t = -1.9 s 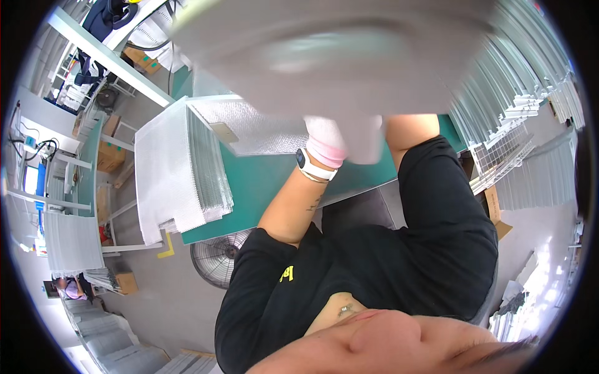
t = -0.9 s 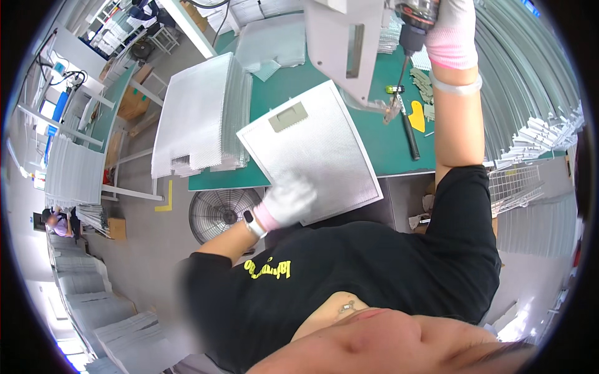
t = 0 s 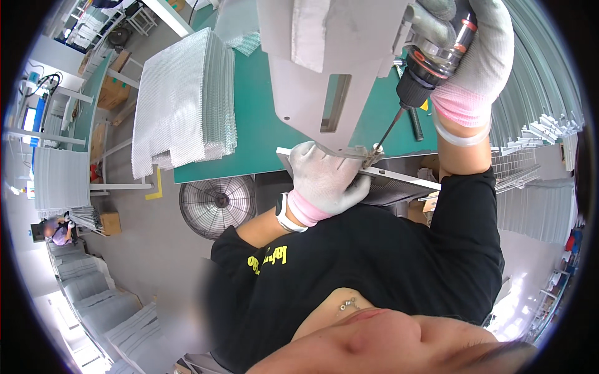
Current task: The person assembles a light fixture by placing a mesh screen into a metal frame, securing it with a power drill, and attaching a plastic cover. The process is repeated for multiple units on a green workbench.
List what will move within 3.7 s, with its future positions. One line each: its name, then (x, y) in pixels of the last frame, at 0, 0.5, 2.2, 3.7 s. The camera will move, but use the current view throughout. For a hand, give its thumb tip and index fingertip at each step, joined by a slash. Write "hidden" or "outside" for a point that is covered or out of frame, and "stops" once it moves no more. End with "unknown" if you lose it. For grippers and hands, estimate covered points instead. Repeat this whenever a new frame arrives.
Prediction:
metal-framed mesh panel: (374, 185) (376, 185) (358, 176) hidden
notched silver mesh sheet: (171, 101) (171, 101) (171, 101) (281, 62)
left hand: (359, 172)/(366, 149) (354, 173)/(361, 153) (361, 154)/(352, 118) (330, 166)/(326, 143)

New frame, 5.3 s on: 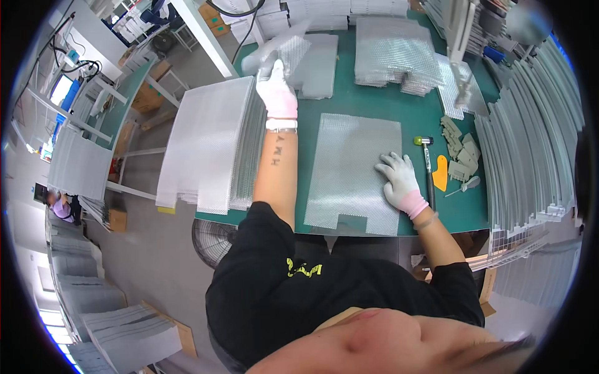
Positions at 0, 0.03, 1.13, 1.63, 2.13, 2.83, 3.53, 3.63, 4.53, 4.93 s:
notched silver mesh sheet: (281, 51) (283, 52) (354, 184) (353, 183) (357, 174) (355, 173) (360, 172) stops
left hand: (279, 65)/(273, 57) (278, 66)/(272, 56) (297, 206)/(290, 180) (319, 205)/(303, 178) (328, 202)/(311, 176) (328, 198)/(315, 168) (331, 201)/(328, 176) (330, 201)/(328, 177) (328, 198)/(325, 173) (328, 189)/(325, 172)
right hand: (391, 183)/(379, 166) (391, 182)/(380, 166) (398, 209)/(424, 175) (395, 210)/(422, 176) (390, 205)/(406, 179) (394, 200)/(402, 183) (423, 49)/(431, 42) (427, 26)/(430, 17) (436, 43)/(436, 32) (460, 61)/(459, 50)

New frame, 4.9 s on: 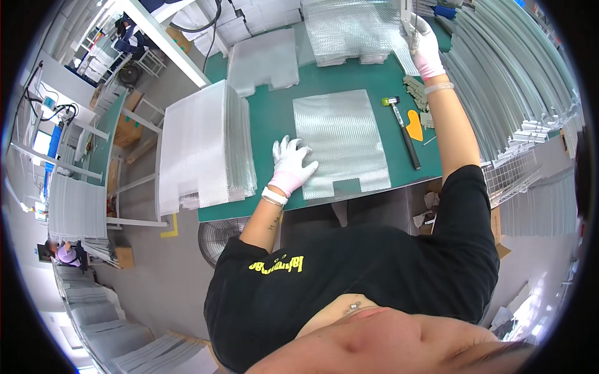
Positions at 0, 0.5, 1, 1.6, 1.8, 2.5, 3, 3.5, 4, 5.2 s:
corrugated silver mesh sheet: (356, 28) (351, 38) (340, 162) (340, 142) stops
corrugated silver mesh sheet: hidden hidden (340, 58) (340, 58) (340, 58) (340, 58) (340, 58) (339, 28) (345, 32) (345, 32)
left hand: (316, 165)/(310, 151) (314, 159)/(308, 145) (311, 200)/(286, 178) (317, 173)/(295, 154) (318, 175)/(296, 156) (318, 177)/(294, 158) (312, 119)/(296, 110) (314, 54)/(296, 46) (295, 77)/(273, 77) (303, 68)/(290, 68)
right hand: (409, 24)/(406, 15) (407, 40)/(406, 29) (384, 198)/(384, 181) (382, 168)/(383, 153) (380, 171)/(381, 156) (379, 171)/(380, 155) (405, 58)/(409, 50) (385, 38)/(388, 23) (407, 100)/(412, 90) (381, 161)/(384, 145)

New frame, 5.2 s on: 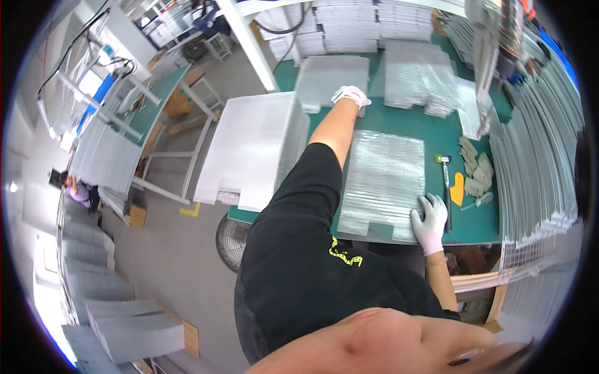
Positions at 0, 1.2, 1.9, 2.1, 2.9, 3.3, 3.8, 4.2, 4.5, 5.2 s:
notched silver mesh sheet: (332, 80) (412, 133) (387, 196) (386, 182) (384, 183) (389, 182) stops
notched silver mesh sheet: (473, 108) (473, 108) (473, 108) (473, 108) (473, 108) (473, 108) (473, 108) (473, 108) (490, 102) (495, 109)
left hand: (365, 101)/(353, 97) (376, 160)/(377, 147) (351, 204)/(329, 171) (352, 203)/(333, 175) (353, 201)/(339, 175) (351, 202)/(350, 178) stops
right hand: (415, 212)/(423, 198) (433, 209)/(425, 183) (420, 229)/(425, 202) (415, 225)/(437, 195) (413, 216)/(421, 199) (454, 141)/(460, 141) (460, 117)/(470, 118) (458, 116)/(469, 113) (476, 103)/(489, 108) (466, 117)/(473, 118)

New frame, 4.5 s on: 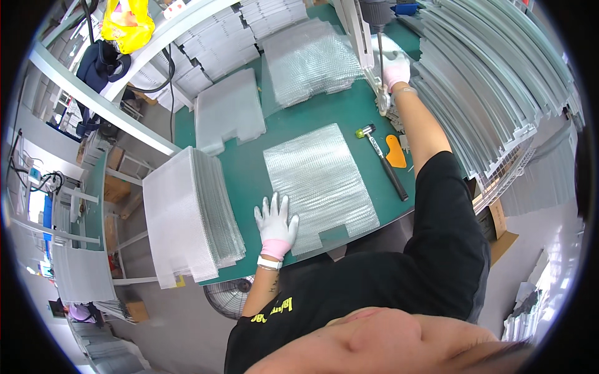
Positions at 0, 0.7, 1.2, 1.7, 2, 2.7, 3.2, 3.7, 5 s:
notched silver mesh sheet: (389, 52) (398, 55) (394, 52) (393, 39) (392, 48) (265, 161) (312, 183) (315, 189) (323, 199)
right hand: (381, 55)/(398, 52) (376, 74)/(386, 70) (374, 61)/(387, 58) (375, 41)/(394, 34) (382, 40)/(397, 43) (326, 227)/(335, 195) (369, 196)/(376, 162) (363, 196)/(363, 175) (352, 275)/(347, 266)

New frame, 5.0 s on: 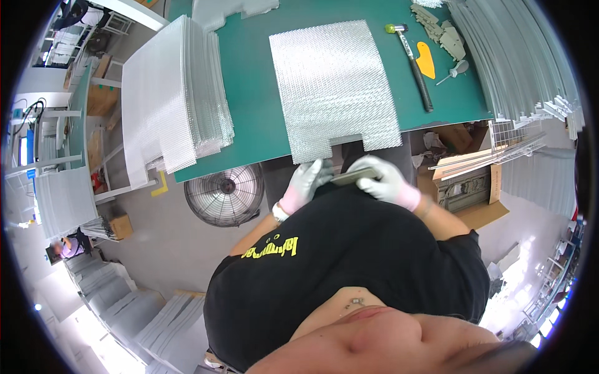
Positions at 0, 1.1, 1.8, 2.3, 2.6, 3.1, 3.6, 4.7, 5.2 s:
notched silver mesh sheet: (334, 89) (329, 90) (341, 93) (344, 108) (345, 107) (345, 109) (336, 56) stops
gray plastic latch cover: (354, 176) (346, 158) (373, 157) (385, 158) (382, 158) (380, 158) hidden (335, 100) (335, 100)
left hand: (317, 158)/(330, 161) (337, 157)/(344, 159) (368, 134)/(377, 102) (375, 145)/(383, 117) (374, 145)/(383, 118) (373, 148)/(382, 122) (352, 105)/(368, 83) (373, 171)/(379, 164) (411, 176)/(416, 171)
right hand: (358, 183)/(352, 172) (368, 145)/(364, 152) (381, 151)/(367, 149) (385, 151)/(377, 155) (382, 146)/(374, 146) (387, 142)/(380, 142) (414, 158)/(413, 149) (482, 148)/(480, 143) (511, 165)/(512, 151)

